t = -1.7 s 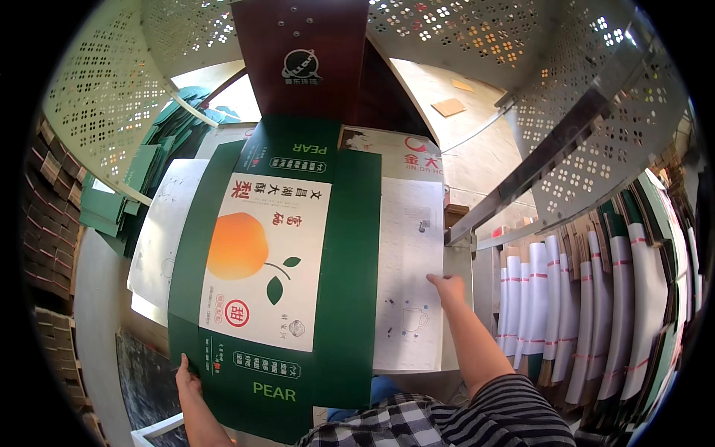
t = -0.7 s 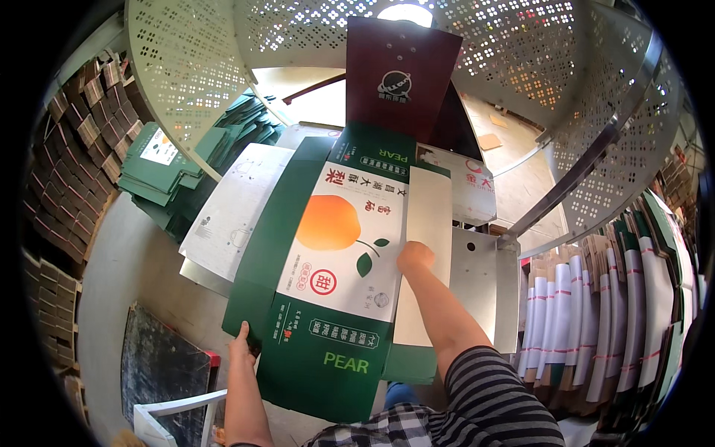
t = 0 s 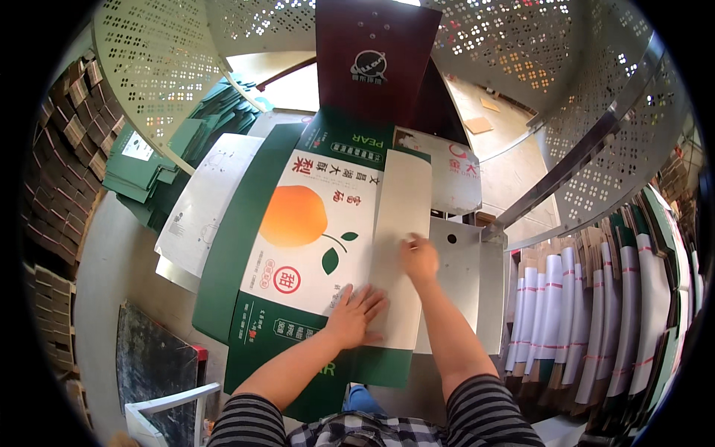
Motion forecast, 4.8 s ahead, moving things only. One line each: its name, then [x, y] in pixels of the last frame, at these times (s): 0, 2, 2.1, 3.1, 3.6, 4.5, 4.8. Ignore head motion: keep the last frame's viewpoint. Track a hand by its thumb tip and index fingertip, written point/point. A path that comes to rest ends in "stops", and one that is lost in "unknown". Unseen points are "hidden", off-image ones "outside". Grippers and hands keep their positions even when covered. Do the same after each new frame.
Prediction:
left hand: [379, 336]/[384, 300] [284, 279]/[283, 276] [284, 279]/[282, 275] [291, 265]/[294, 261] [275, 234]/[265, 217] [251, 229]/[256, 217] [255, 234]/[260, 222]
right hand: [404, 244]/[410, 239] [396, 272]/[431, 259] [395, 271]/[430, 259] [326, 252]/[378, 241] [381, 247]/[403, 244] [393, 253]/[428, 236] [398, 259]/[431, 243]

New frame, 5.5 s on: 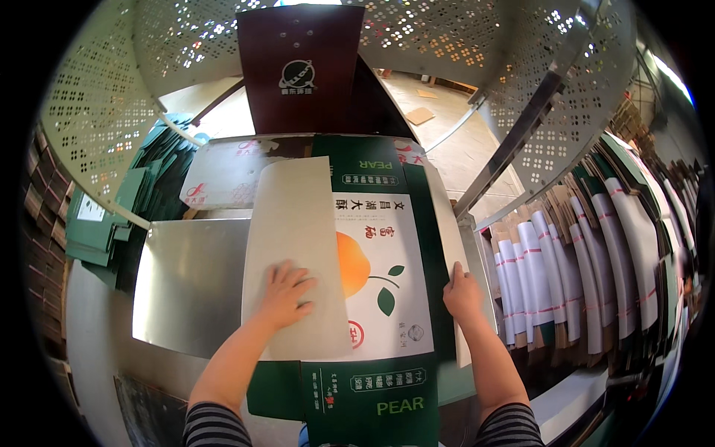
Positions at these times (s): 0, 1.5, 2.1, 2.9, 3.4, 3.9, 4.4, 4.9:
left hand: [310, 305]/[314, 282] [332, 301]/[330, 275] [332, 301]/[332, 273] [314, 300]/[320, 274] [310, 299]/[317, 272] [331, 305]/[329, 276] [340, 305]/[332, 277] [343, 302]/[334, 274]
right hand: [447, 286]/[458, 267] [429, 273]/[449, 254] [429, 272]/[448, 253] [426, 265]/[442, 250] stops

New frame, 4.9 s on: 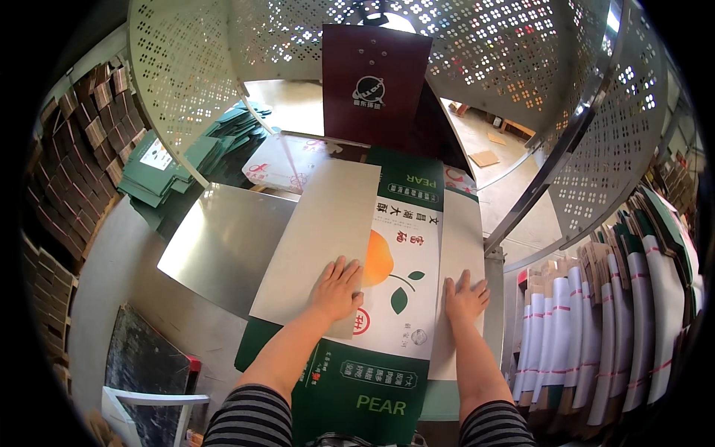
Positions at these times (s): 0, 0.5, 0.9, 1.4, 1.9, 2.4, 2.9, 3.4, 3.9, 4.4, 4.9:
bundle of flat green pear cartons with paper wrap: [382, 268] [382, 266] [384, 267] [379, 268] [375, 269] [357, 274] [281, 278] [277, 281] [285, 289] [346, 271] [375, 269]
left hand: [358, 293]/[358, 266] [359, 293]/[359, 266] [358, 294]/[358, 266] [357, 297]/[358, 269] [365, 300]/[361, 273] [351, 312]/[346, 279] [224, 302]/[222, 276] [240, 383]/[252, 381] [224, 361]/[232, 357] [254, 289]/[249, 288] [249, 332]/[242, 326]
right hand: [450, 282]/[470, 272] [449, 283]/[469, 273] [446, 283]/[466, 271] [433, 263]/[450, 246] [481, 326]/[489, 326] [442, 341]/[452, 351] [221, 403]/[227, 406] [414, 256]/[425, 245] [423, 290]/[436, 295] [445, 386]/[457, 394] [423, 417]/[420, 420]

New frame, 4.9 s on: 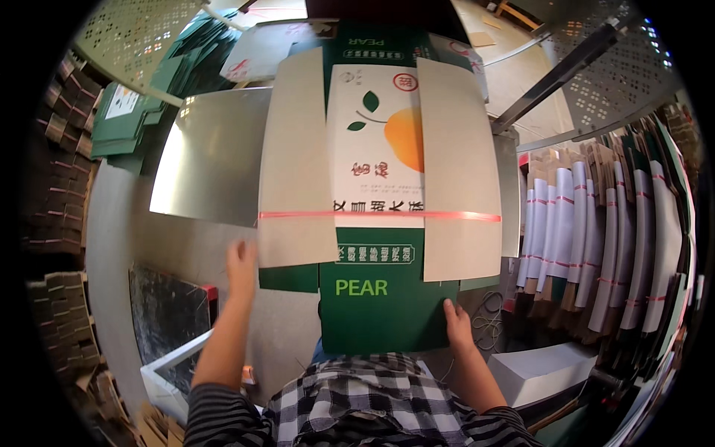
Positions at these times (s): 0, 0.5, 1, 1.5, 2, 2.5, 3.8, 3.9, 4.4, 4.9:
left hand: [258, 243]/[249, 239] [349, 310]/[338, 300] [322, 305]/[310, 300] [315, 310]/[298, 302] [279, 118]/[260, 103] [311, 148]/[301, 115] [333, 159]/[332, 127] [335, 157]/[333, 126] [340, 155]/[339, 126] [346, 162]/[340, 132]
right hand: [448, 304]/[444, 307] [455, 304]/[448, 300] [417, 309]/[418, 308] [430, 315]/[435, 314] [497, 152]/[499, 153] [465, 147]/[486, 140] [420, 160]/[448, 137] unknown

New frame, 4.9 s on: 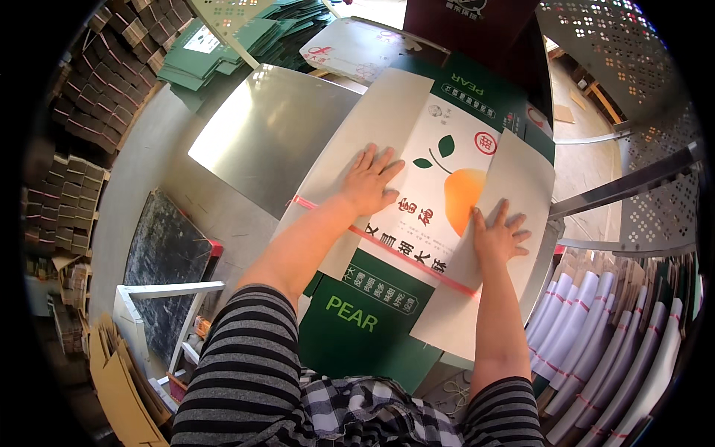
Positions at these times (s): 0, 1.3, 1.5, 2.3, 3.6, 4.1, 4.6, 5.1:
right hand: [475, 213]/[508, 205] [472, 216]/[508, 207] [472, 214]/[507, 206] [477, 218]/[512, 213] [470, 220]/[505, 211] [471, 219]/[505, 210] [470, 217]/[503, 208] [470, 180]/[495, 165]

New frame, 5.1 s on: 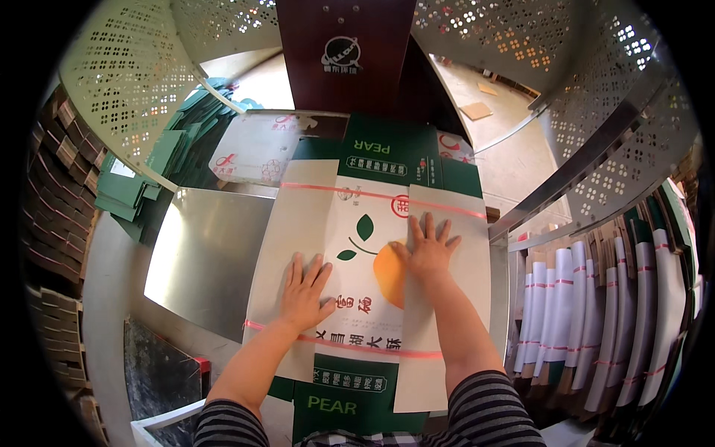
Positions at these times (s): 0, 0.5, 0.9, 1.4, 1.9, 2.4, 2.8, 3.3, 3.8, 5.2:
bundle of flat green pear cartons with paper wrap: [371, 260] [368, 265] [369, 260] [367, 262] [321, 301] [329, 308] [323, 352] outside hidden hidden
left hand: [329, 301]/[327, 266] [325, 298]/[323, 265] [238, 314]/[225, 304] [257, 338]/[250, 335] [215, 356]/[215, 354] [236, 337]/[241, 334] [185, 396]/[190, 380] [126, 392]/[125, 354] [609, 429]/[618, 355] unknown
right hand: [396, 246]/[417, 219] [464, 281]/[477, 264] [470, 376]/[473, 376] [464, 370]/[466, 372] [454, 381]/[445, 382] [426, 371]/[424, 373] [438, 411]/[436, 406] outside unknown

